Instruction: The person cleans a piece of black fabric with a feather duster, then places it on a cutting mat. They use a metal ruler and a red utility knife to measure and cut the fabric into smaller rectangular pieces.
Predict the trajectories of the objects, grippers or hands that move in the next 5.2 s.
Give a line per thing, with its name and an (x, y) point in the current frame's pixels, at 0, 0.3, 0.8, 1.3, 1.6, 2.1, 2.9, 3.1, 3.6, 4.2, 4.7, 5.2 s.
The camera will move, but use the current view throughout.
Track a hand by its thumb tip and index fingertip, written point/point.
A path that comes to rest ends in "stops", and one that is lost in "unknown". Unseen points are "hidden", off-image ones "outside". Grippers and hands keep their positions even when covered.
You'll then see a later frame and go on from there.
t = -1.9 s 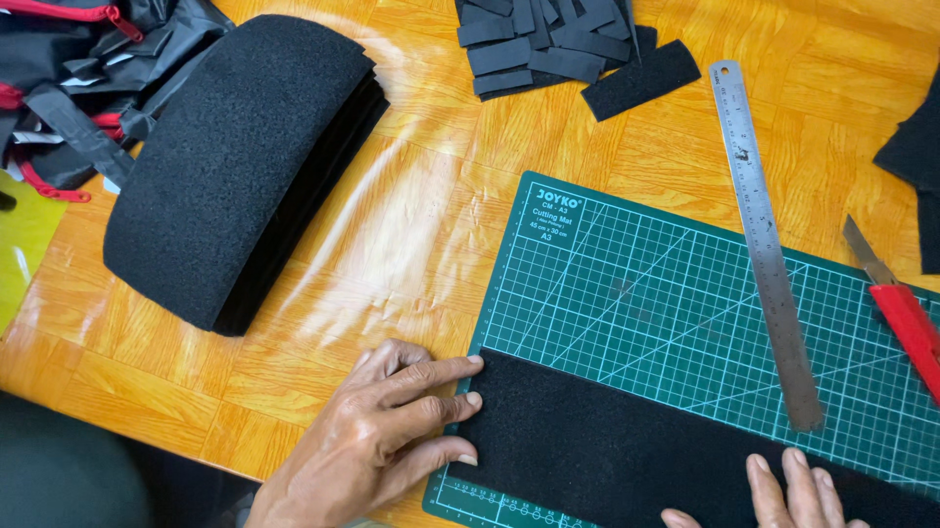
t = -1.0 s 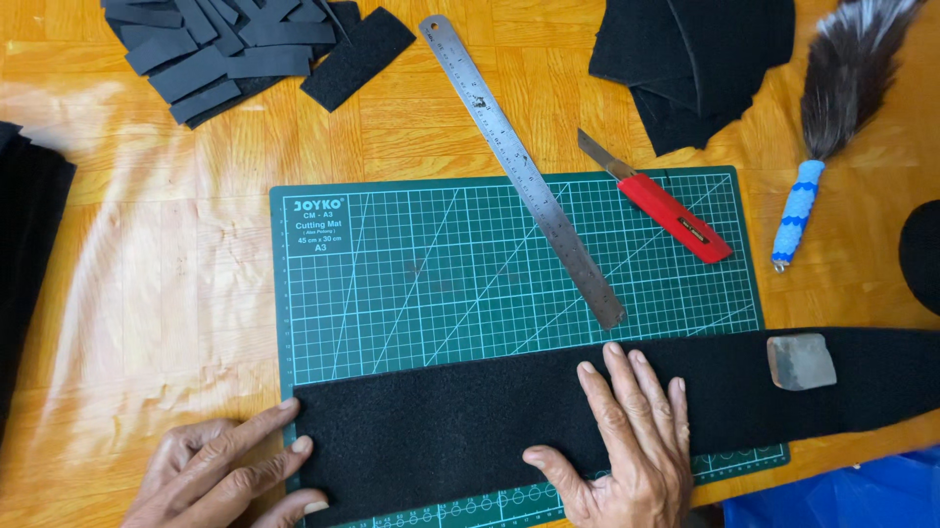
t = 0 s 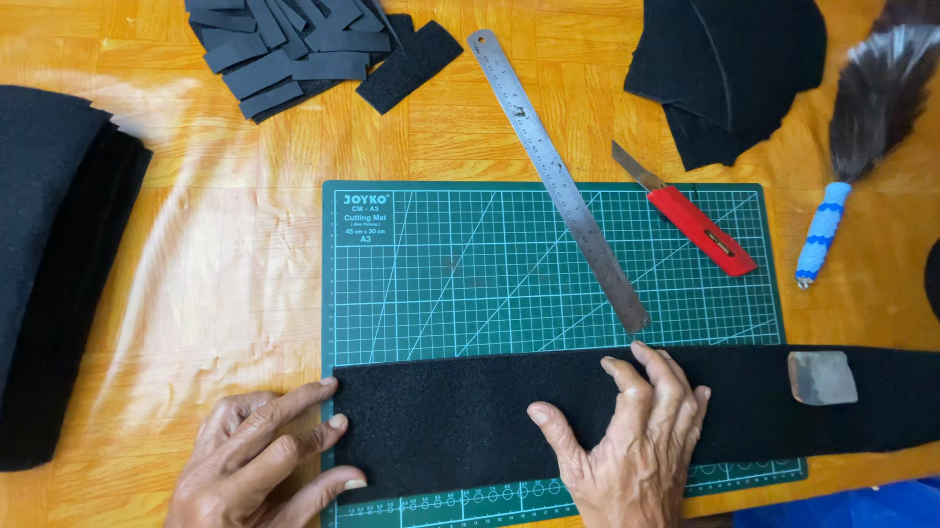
left hand: (368, 481)/(340, 427) (364, 483)/(340, 426) (351, 487)/(331, 441) (347, 494)/(331, 440) (349, 498)/(332, 445) (354, 498)/(334, 445) (363, 480)/(350, 430) (363, 478)/(350, 428) (359, 479)/(351, 426) (356, 503)/(337, 452) (356, 499)/(337, 452) (358, 493)/(340, 450)
right hand: (535, 411)/(611, 364) (543, 418)/(603, 368) (552, 425)/(611, 363) (553, 422)/(613, 360) (555, 426)/(613, 363) (555, 420)/(614, 362) (559, 431)/(614, 369) (559, 434)/(617, 370) (578, 434)/(626, 361) (586, 431)/(627, 356) (545, 434)/(632, 361) (544, 432)/(607, 350)

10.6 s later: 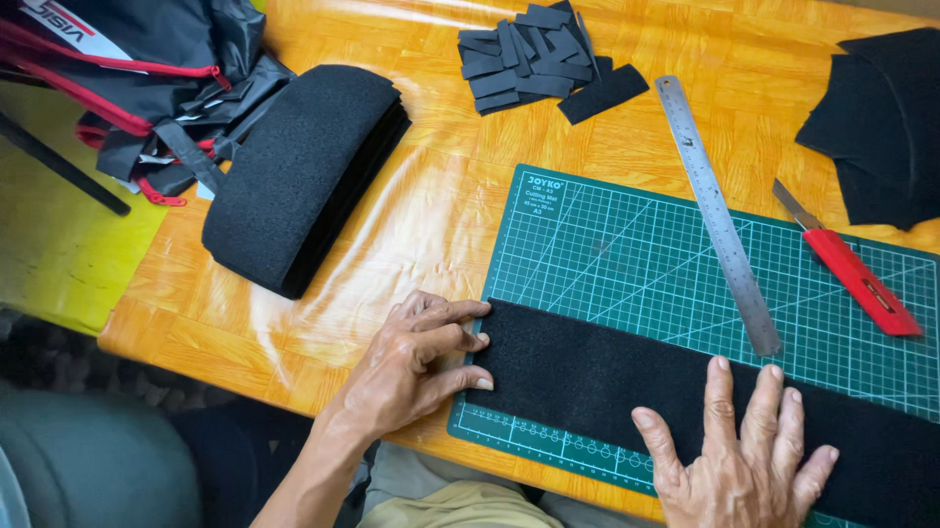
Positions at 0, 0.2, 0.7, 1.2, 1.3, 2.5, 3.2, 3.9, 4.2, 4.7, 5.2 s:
right hand: (636, 418)/(719, 362) (638, 419)/(723, 362) (643, 416)/(724, 358) (479, 385)/(518, 312) (483, 386)/(518, 313) (678, 422)/(732, 373) (664, 420)/(723, 366) (684, 431)/(734, 375) (684, 428)/(734, 373) (682, 437)/(736, 373) (672, 427)/(727, 369)

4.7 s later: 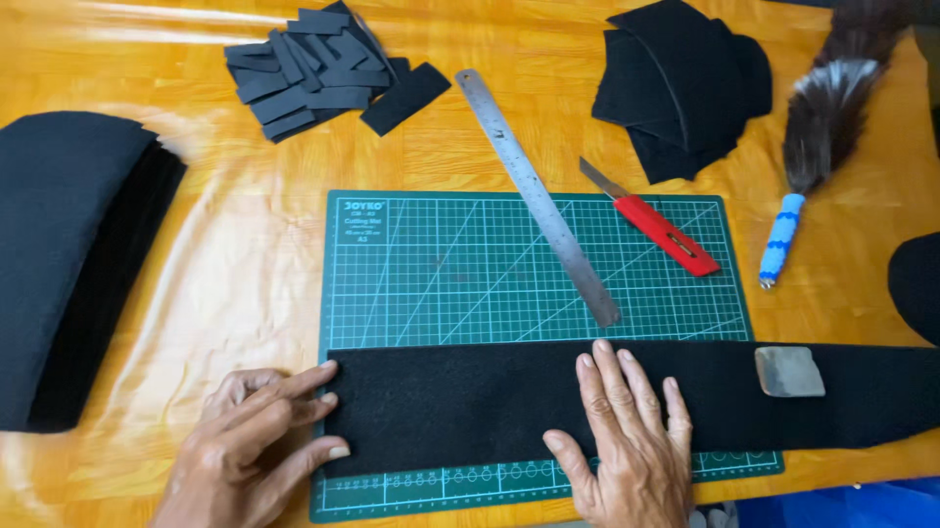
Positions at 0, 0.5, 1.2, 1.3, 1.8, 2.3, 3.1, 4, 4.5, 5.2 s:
left hand: (346, 453)/(331, 406) (331, 455)/(320, 411) (330, 457)/(317, 416) (324, 458)/(313, 418) (327, 439)/(315, 400) (350, 432)/(339, 393) (316, 459)/(300, 422) (339, 451)/(327, 408) (561, 427)/(570, 389) (573, 420)/(583, 393)

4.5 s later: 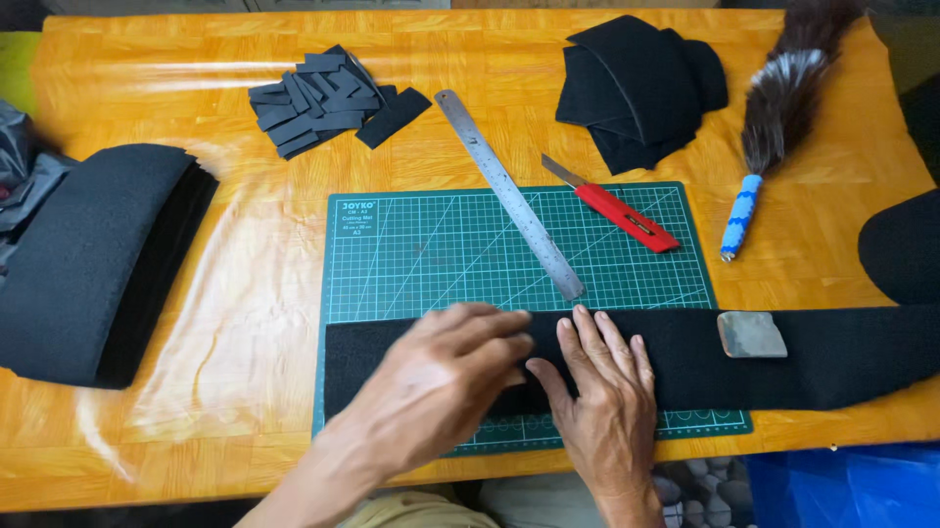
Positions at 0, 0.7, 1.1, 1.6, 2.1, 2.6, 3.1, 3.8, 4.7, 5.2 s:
metal ruler: (510, 195) (513, 202) (512, 205) (544, 259) (554, 355) (553, 355) (556, 356) (547, 352) stops
left hand: (508, 369)/(517, 340) (532, 376)/(541, 353) (530, 375)/(541, 352) (527, 377)/(540, 350) (535, 375)/(555, 335) (532, 378)/(555, 337) (537, 374)/(555, 339) (538, 376)/(559, 331) (553, 321)/(557, 293) (556, 333)/(562, 281)
right hand: (534, 367)/(559, 323) (551, 297)/(568, 281) (538, 272)/(566, 258) (574, 330)/(581, 255) (589, 433)/(594, 400) (566, 446)/(560, 369) (543, 442)/(551, 373) (545, 409)/(548, 361) (551, 404)/(547, 355) (549, 407)/(550, 363)

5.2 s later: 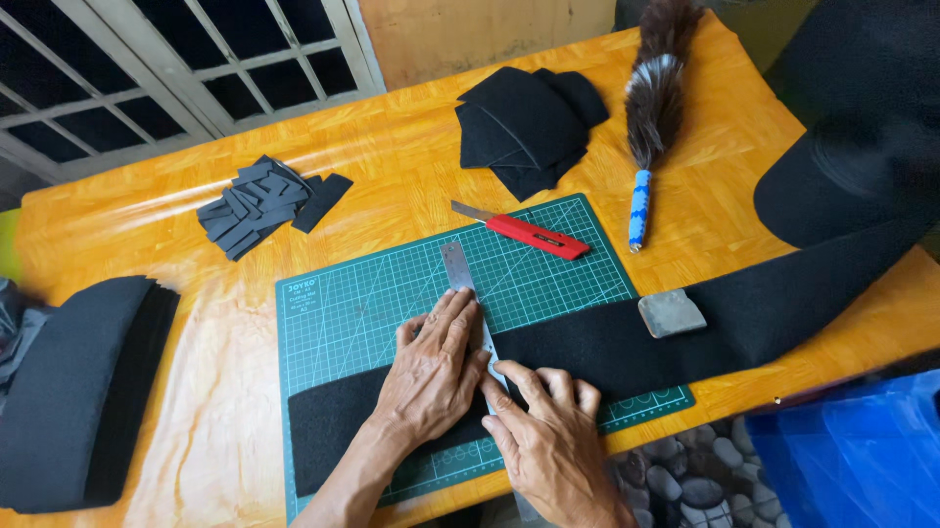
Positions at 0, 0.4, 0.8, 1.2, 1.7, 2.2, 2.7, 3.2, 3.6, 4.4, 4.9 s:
right hand: (487, 424)/(478, 383) (488, 422)/(480, 376) (489, 422)/(480, 374) (492, 428)/(488, 382) (495, 527)/(519, 481) (497, 503)/(511, 474) stops

